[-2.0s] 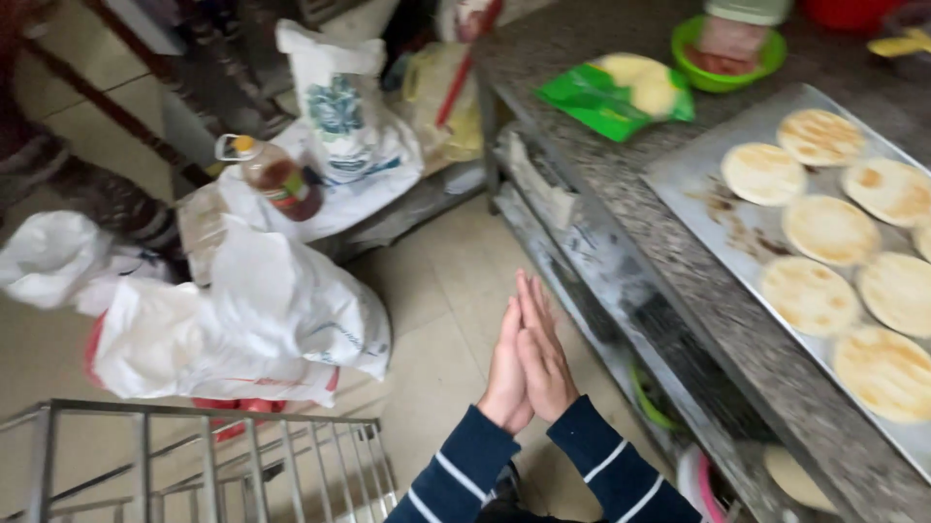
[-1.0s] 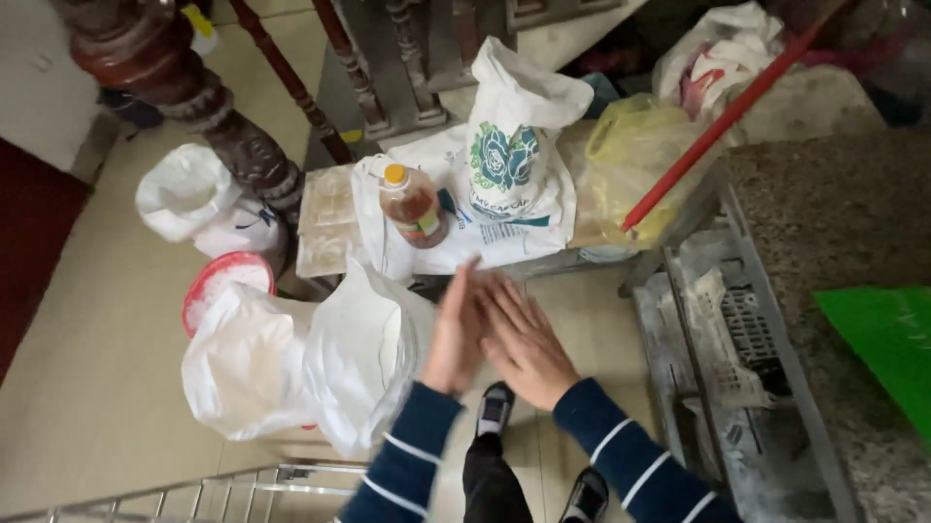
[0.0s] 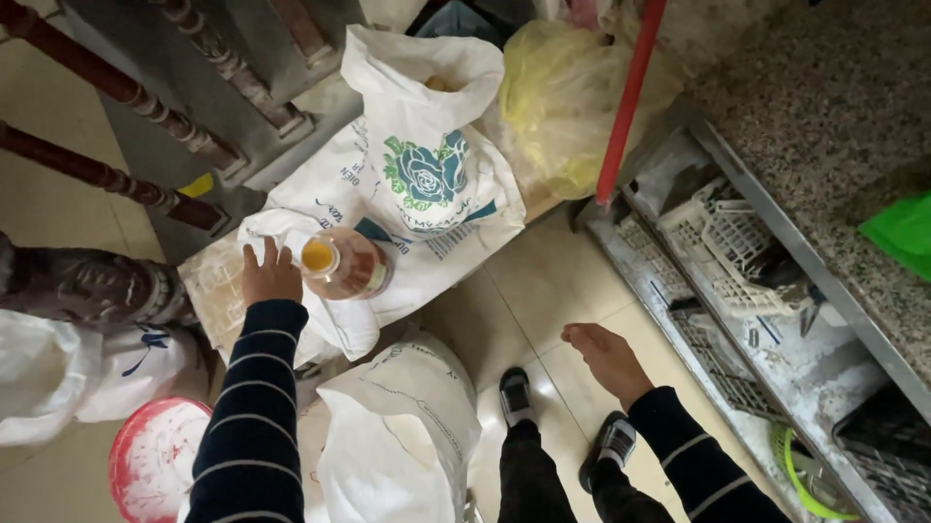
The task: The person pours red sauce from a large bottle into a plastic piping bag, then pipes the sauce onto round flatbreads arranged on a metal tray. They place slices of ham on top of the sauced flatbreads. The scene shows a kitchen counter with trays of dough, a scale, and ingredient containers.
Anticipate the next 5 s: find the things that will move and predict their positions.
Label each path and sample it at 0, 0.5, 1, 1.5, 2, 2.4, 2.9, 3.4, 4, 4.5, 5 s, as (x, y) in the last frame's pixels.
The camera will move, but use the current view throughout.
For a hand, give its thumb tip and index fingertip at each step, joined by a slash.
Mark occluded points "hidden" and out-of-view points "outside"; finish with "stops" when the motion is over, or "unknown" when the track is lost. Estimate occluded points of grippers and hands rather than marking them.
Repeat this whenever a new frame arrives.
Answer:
large red sauce bottle: (346, 266) (353, 270) (565, 372) outside outside outside outside outside outside outside outside
yellow bottle cap: (317, 256) (341, 263) (597, 394) outside outside hidden hidden hidden hidden outside outside
left hand: (288, 275)/(292, 263) (349, 288)/(333, 280) (570, 408)/(593, 390) outside unknown
right hand: (571, 329)/(565, 329) (599, 334)/(586, 338) (631, 431)/(634, 390) outside outside outside outside outside outside outside outside

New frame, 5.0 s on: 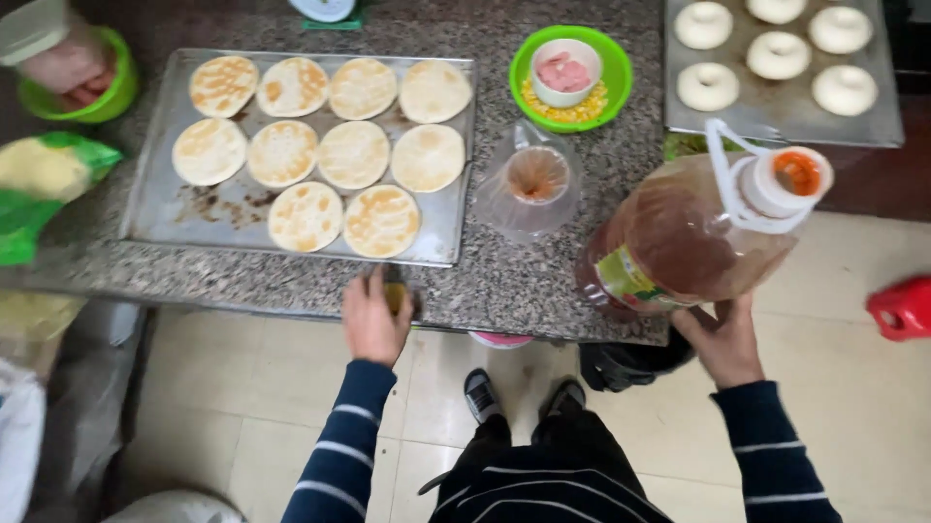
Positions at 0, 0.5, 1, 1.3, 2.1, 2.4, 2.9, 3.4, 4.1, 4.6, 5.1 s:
large red sauce bottle: (691, 235) (702, 233) (671, 259) (635, 254) (433, 313) (433, 317) (445, 298) (451, 292) (461, 290) stops
left hand: (413, 299)/(388, 267) (672, 311)/(624, 191) (676, 349)/(580, 229) (652, 346)/(542, 236) (454, 296)/(419, 222) (469, 278)/(424, 231) (496, 248)/(451, 223) (511, 240)/(467, 213) (523, 237)/(478, 209) (527, 239)/(462, 197) (527, 241)/(472, 208)
right hand: (677, 296)/(726, 248) (802, 224)/(749, 201) (749, 249)/(685, 221) (693, 275)/(625, 248) (490, 333)/(448, 300) (494, 319)/(448, 300) (502, 298)/(453, 288) (506, 292)/(459, 282) (519, 288)/(466, 280) (516, 289)/(467, 279) (517, 291)/(464, 286)

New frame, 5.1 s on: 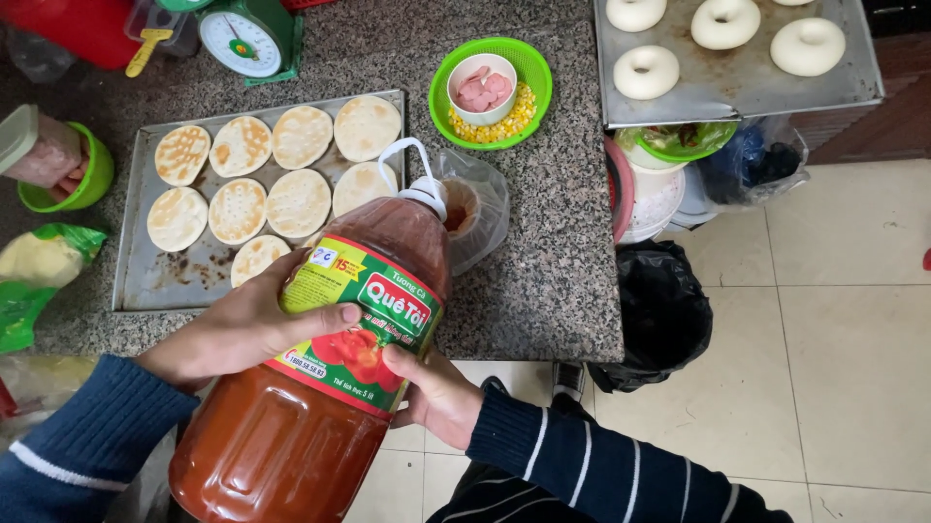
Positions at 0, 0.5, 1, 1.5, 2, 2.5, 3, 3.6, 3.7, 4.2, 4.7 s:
large red sauce bottle: (326, 357) (328, 357) (363, 362) (379, 378) (383, 384) (376, 352) (510, 309) (546, 290) stops
yellow bottle cap: (334, 342) (334, 342) (334, 342) (334, 342) (334, 342) (334, 342) (334, 342) (334, 342) (334, 342) (347, 338) (352, 336)
left hand: (357, 311)/(339, 268) (354, 316)/(332, 269) (334, 345)/(349, 294) (337, 334)/(371, 315) (343, 343)/(376, 330) (294, 344)/(348, 309) (401, 279)/(457, 252) (464, 252)/(499, 233) (454, 272)/(457, 240) (376, 333)/(325, 316) (374, 334)/(343, 317)
right hand: (386, 349)/(362, 338) (384, 350)/(369, 333) (378, 378)/(390, 326) (374, 394)/(370, 354) (380, 397)/(391, 354) (388, 426)/(429, 305) (511, 399)/(565, 263) (545, 369)/(601, 249) (552, 372)/(593, 253) (707, 152)/(564, 203) (670, 164)/(540, 233)

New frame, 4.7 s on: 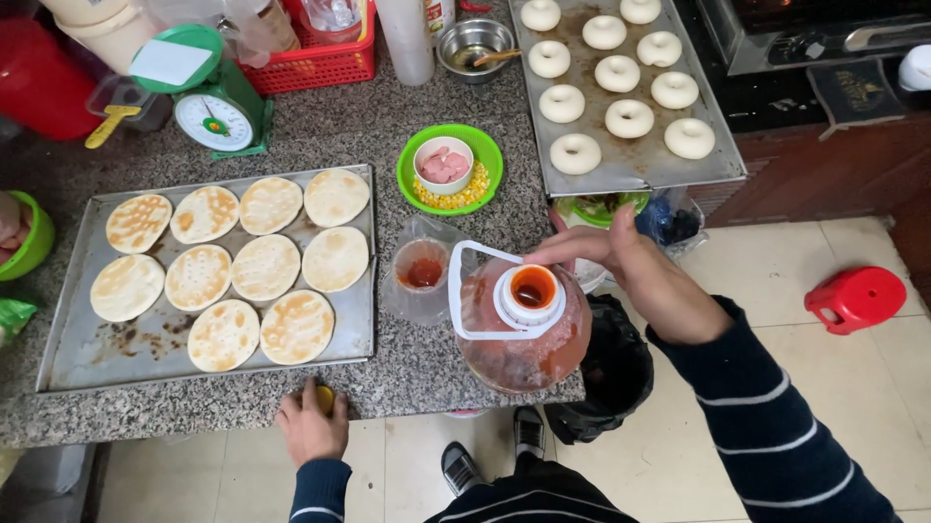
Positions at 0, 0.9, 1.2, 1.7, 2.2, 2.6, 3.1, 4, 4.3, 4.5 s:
large red sauce bottle: (524, 324) (524, 324) (524, 324) (524, 324) (524, 324) (524, 324) (524, 324) (514, 351) (392, 474) outside
yellow bottle cap: (321, 398) (326, 406) (312, 391) (410, 329) (543, 289) (546, 287) (548, 286) (490, 357) outside outside
left hand: (343, 394)/(310, 379) (340, 411)/(311, 386) (329, 388)/(301, 367) (427, 334)/(416, 300) (546, 314)/(526, 267) (562, 314)/(508, 282) (567, 342)/(533, 264) (545, 451)/(462, 413) outside outside
right hand: (624, 207)/(525, 268) (508, 403)/(530, 303) (621, 406)/(577, 311) (758, 270)/(596, 274) (660, 283)/(596, 271) (656, 267)/(603, 260) (647, 252)/(596, 248) (605, 226)/(562, 237) (479, 286)/(454, 292) (371, 363)/(357, 365)

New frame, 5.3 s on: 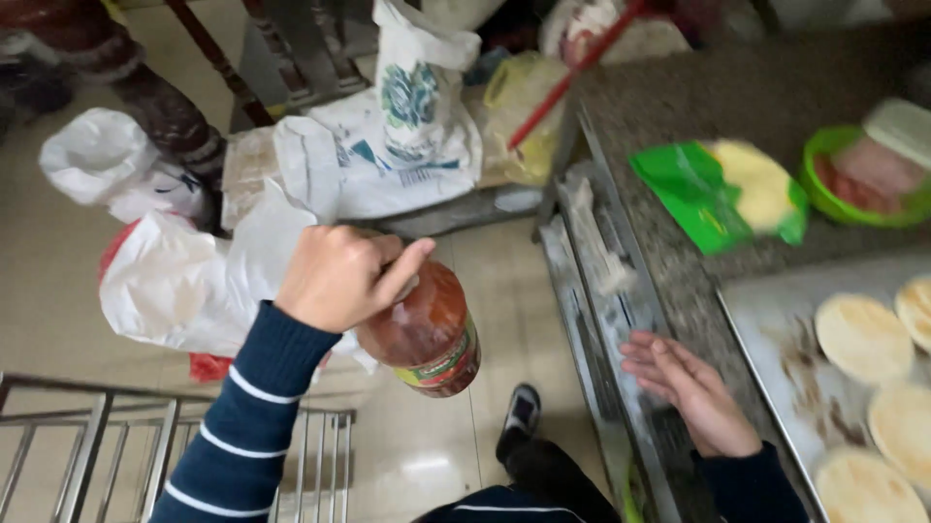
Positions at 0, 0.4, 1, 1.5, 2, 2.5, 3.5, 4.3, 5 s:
large red sauce bottle: (419, 323) (380, 158) (334, 121) (334, 119) (334, 65) hidden hidden hidden hidden
left hand: (423, 248)/(369, 285) (368, 101)/(346, 142) (337, 102)/(330, 125) (332, 116)/(324, 134) (429, 100)/(431, 86) (616, 251)/(637, 237) outside outside outside
right hand: (658, 347)/(629, 339) (603, 184)/(585, 192) (508, 121)/(504, 139) (508, 118)/(503, 134) (513, 145)/(508, 165) (668, 341)/(668, 341) outside outside outside

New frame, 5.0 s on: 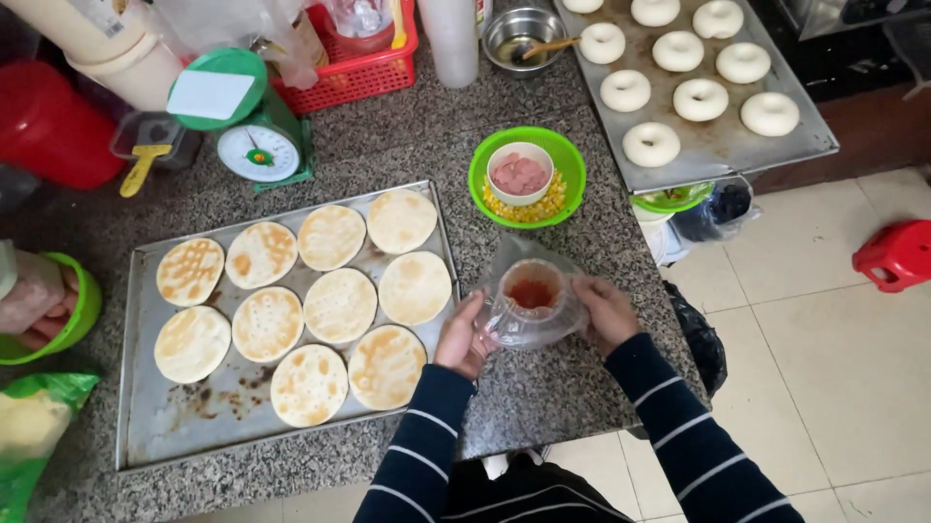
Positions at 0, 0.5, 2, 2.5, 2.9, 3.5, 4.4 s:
clear plastic piping bag: (531, 295) (532, 272) (540, 200) (531, 128) (612, 191) (653, 201) (645, 253)
small clear plastic cup: (531, 291) (531, 291) (531, 291) (531, 291) (531, 291) (531, 291) (358, 60)
left hand: (481, 286)/(489, 286) (481, 275)/(487, 274) (464, 192)/(475, 195) (431, 149)/(408, 82) (588, 158)/(582, 121) (663, 203)/(664, 133) (351, 108)/(354, 112)
right hand: (574, 281)/(572, 285) (596, 255)/(584, 250) (636, 212)/(624, 209) (689, 110)/(667, 102) (875, 116)/(794, 113) (578, 161)/(592, 145) (632, 203)/(635, 242)

